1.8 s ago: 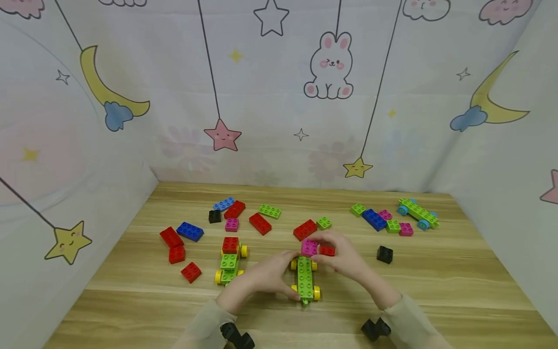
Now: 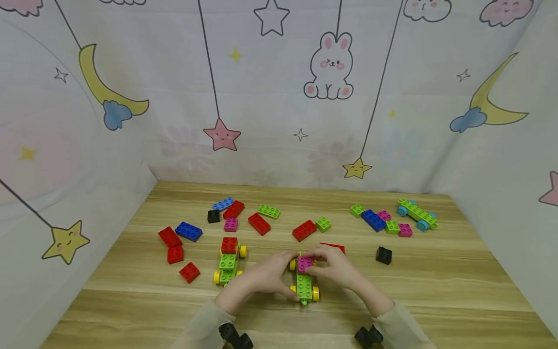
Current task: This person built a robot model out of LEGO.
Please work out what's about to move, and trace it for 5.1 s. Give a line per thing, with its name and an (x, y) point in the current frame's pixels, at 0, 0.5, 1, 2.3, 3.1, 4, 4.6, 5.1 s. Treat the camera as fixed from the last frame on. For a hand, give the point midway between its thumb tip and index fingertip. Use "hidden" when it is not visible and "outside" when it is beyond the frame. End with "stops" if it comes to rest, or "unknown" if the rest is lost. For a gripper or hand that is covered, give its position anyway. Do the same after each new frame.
right hand: (297, 261) (296, 261) (297, 262) (296, 262) (296, 264) (286, 233) (276, 213) (272, 208)

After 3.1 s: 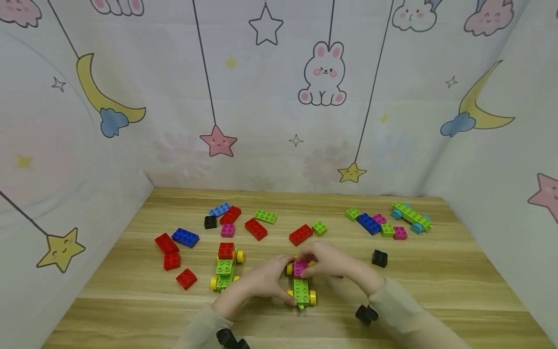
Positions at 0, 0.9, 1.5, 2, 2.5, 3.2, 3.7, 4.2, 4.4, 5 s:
lime green flat 2x4 plate: (266, 216) (266, 216) (266, 216) (266, 216) (266, 216) (265, 217) (272, 217) (279, 219) stops
right hand: (293, 267) (282, 237) (273, 217) (269, 213) (267, 216) (266, 217) (272, 219) (279, 221) stops

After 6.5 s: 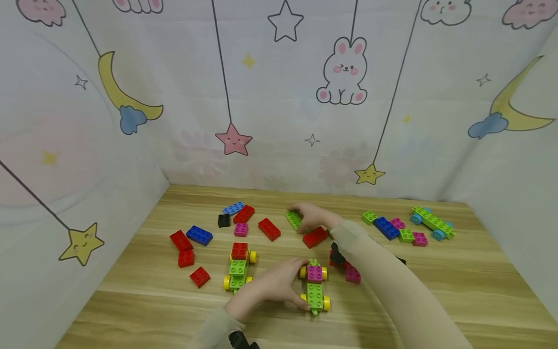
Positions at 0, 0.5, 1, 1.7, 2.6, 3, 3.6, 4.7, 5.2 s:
lime green flat 2x4 plate: (295, 221) (296, 220) (300, 217) (307, 218) (318, 257) (319, 269) (317, 275) stops
right hand: (287, 219) (289, 219) (292, 216) (298, 217) (308, 255) (307, 266) (306, 272) stops

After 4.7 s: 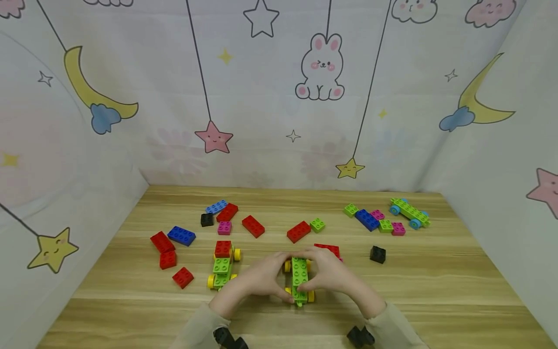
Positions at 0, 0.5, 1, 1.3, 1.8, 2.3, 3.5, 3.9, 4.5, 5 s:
right hand: (288, 269) (288, 269) (288, 270) (289, 270) (288, 270) (288, 269) (292, 270) (313, 252) (311, 256) (299, 265)

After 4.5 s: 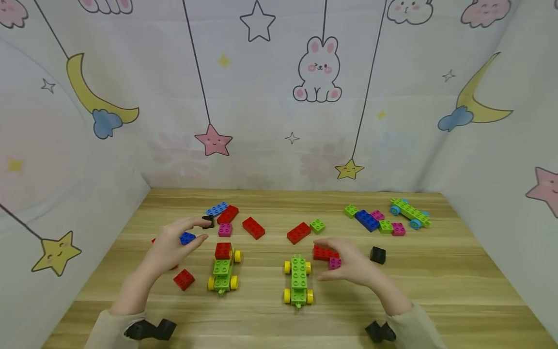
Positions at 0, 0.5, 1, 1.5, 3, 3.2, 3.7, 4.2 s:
red square brick: (184, 279) (184, 279) (185, 279) (183, 279) (207, 243) (223, 235) (262, 230) (288, 240)
left hand: (207, 230) (195, 252) (192, 275) (187, 280) (210, 242) (223, 235) (263, 230) (287, 237)
right hand: (310, 257) (298, 266) (294, 270) (292, 270) (292, 270) (293, 270) (293, 269) (295, 259)

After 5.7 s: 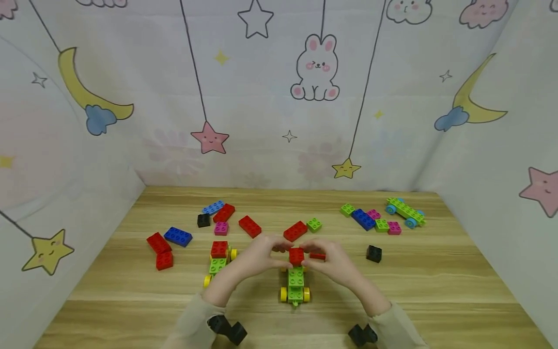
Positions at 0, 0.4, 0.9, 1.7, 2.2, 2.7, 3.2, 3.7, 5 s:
lime green car base with yellow wheels: (296, 292) (296, 292) (296, 292) (296, 292) (296, 292) (296, 292) (296, 292) (298, 289) (296, 280)

